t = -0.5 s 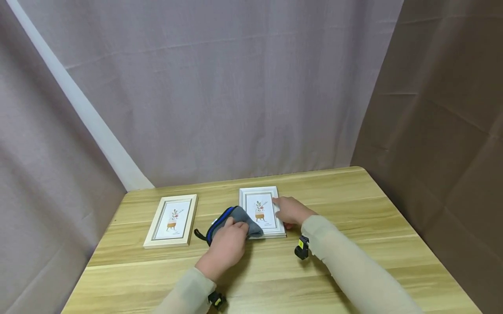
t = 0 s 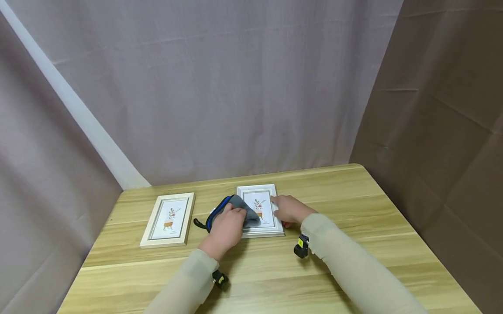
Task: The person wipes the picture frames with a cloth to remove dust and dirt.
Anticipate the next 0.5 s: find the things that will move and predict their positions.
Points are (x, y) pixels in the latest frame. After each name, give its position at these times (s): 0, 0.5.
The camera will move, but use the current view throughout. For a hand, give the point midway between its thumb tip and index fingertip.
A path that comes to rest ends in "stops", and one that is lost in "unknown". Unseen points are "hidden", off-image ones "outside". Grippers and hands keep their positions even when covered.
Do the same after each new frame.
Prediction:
gray cloth with blue trim: (232, 212) (231, 202)
left hand: (251, 218) (251, 207)

